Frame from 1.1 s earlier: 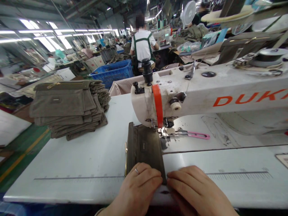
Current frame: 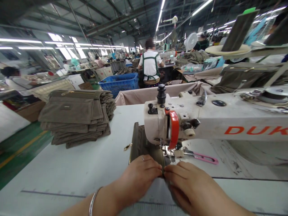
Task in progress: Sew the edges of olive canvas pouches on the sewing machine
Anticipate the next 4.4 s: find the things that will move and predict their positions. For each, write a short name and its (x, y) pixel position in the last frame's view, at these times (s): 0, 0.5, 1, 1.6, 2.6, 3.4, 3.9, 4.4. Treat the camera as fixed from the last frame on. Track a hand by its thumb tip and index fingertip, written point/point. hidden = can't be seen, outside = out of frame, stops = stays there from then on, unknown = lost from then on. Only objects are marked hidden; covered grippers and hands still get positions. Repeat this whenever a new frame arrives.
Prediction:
olive canvas zip pouch: (146, 149) (144, 137) (141, 133) (140, 171) (136, 166) (135, 151) (135, 142) (134, 141)
left hand: (158, 174)/(166, 177) (157, 156)/(162, 158) (155, 149)/(160, 151) (160, 169)/(163, 162) (154, 189)/(168, 176) (159, 164)/(163, 157) (155, 155)/(161, 154) (153, 159)/(157, 151)
right hand: (174, 184)/(165, 181) (172, 165)/(163, 159) (170, 164)/(163, 159) (172, 165)/(165, 164) (175, 169)/(165, 169) (176, 166)/(164, 158) (180, 159)/(174, 157) (176, 159)/(179, 164)

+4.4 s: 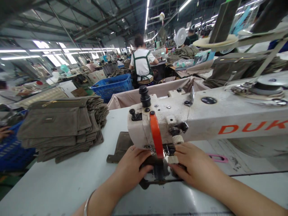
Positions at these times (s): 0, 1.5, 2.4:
left hand: (150, 164)/(154, 155) (156, 161)/(159, 161) (155, 156)/(159, 158)
right hand: (173, 162)/(177, 167) (167, 163)/(158, 161) (167, 158)/(163, 157)

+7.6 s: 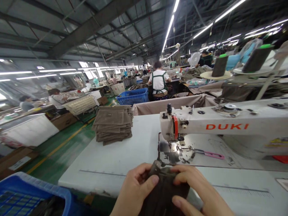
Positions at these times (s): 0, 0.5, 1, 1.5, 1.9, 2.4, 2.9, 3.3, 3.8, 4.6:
olive canvas zip pouch: (164, 192) (164, 198) (162, 200) (162, 200) (161, 200) (147, 196) (152, 153) (153, 152) (153, 154) (153, 155)
left hand: (160, 178)/(161, 174) (158, 184)/(156, 179) (155, 183)/(155, 178) (155, 181)/(154, 186) (159, 183)/(160, 185) (158, 172)/(157, 177) (166, 138)/(166, 138) (167, 151)/(172, 149) (169, 152)/(173, 151) (169, 152)/(174, 151)
right hand: (180, 195)/(181, 191) (177, 188)/(170, 185) (177, 187)/(179, 193) (177, 187)/(178, 192) (169, 189)/(165, 191) (168, 202)/(153, 196) (173, 155)/(169, 155) (175, 158)/(170, 155) stops

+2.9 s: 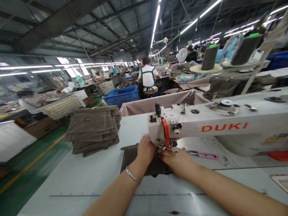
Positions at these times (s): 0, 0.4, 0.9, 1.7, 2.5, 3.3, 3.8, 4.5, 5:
olive canvas zip pouch: (142, 161) (143, 160) (143, 163) (143, 164) (143, 163) (144, 163) (145, 163) (144, 154) (146, 154)
left hand: (157, 141)/(157, 140) (159, 157)/(164, 153) (161, 158)/(165, 156) (161, 159)/(166, 156) (162, 159)/(167, 155) (159, 177)/(168, 164) (161, 170)/(169, 161) (164, 165)/(169, 162) (158, 162)/(163, 166)
right hand: (165, 160)/(162, 161) (168, 164)/(162, 161) (169, 166)/(163, 163) (170, 165)/(163, 164) (171, 166)/(164, 165) (179, 158)/(175, 156) (173, 179)/(172, 183) (176, 173)/(173, 179) (182, 165)/(179, 167)

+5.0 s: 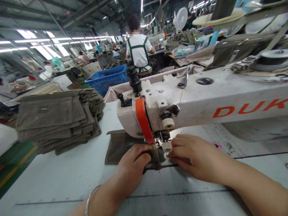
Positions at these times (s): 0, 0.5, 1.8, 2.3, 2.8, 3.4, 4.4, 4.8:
olive canvas zip pouch: (130, 148) (128, 148) stops
pink thread snips: (215, 146) (204, 139) hidden hidden hidden hidden hidden (181, 142)
left hand: (145, 157)/(153, 161) (150, 155)/(153, 152) (149, 152)/(154, 151) (149, 152)/(154, 151) (150, 152)/(155, 151) (150, 153)/(155, 150) (150, 154)/(156, 152) (151, 159)/(152, 162)
right hand: (176, 158)/(172, 162) (196, 145)/(197, 142) (167, 150)/(156, 149) (167, 150)/(157, 152) (168, 150)/(158, 151) (167, 149)/(156, 150) (168, 152)/(155, 151) (184, 146)/(177, 141)

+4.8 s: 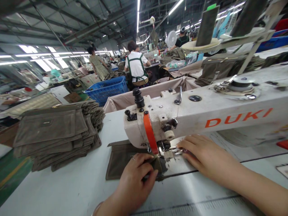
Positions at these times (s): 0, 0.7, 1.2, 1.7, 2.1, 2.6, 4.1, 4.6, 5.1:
olive canvas zip pouch: (128, 160) (129, 157) (129, 152) (129, 151) (129, 151) (128, 151) (126, 181) (131, 183) (130, 197)
pink thread snips: (181, 151) (195, 149) stops
left hand: (153, 170)/(154, 173) (155, 173)/(162, 169) (154, 165)/(159, 162) (154, 163)/(158, 163) (154, 166)/(158, 165) (154, 166)/(158, 163) (151, 166)/(155, 157) (146, 166)/(157, 157) (146, 167)/(159, 168)
right hand: (184, 154)/(177, 150) (169, 182)/(161, 182) (169, 175)/(162, 175) (170, 174)/(160, 171) (171, 175)/(161, 170) (172, 174)/(157, 165) (170, 171)/(159, 162) (165, 171)/(156, 164) (164, 171)/(155, 162)

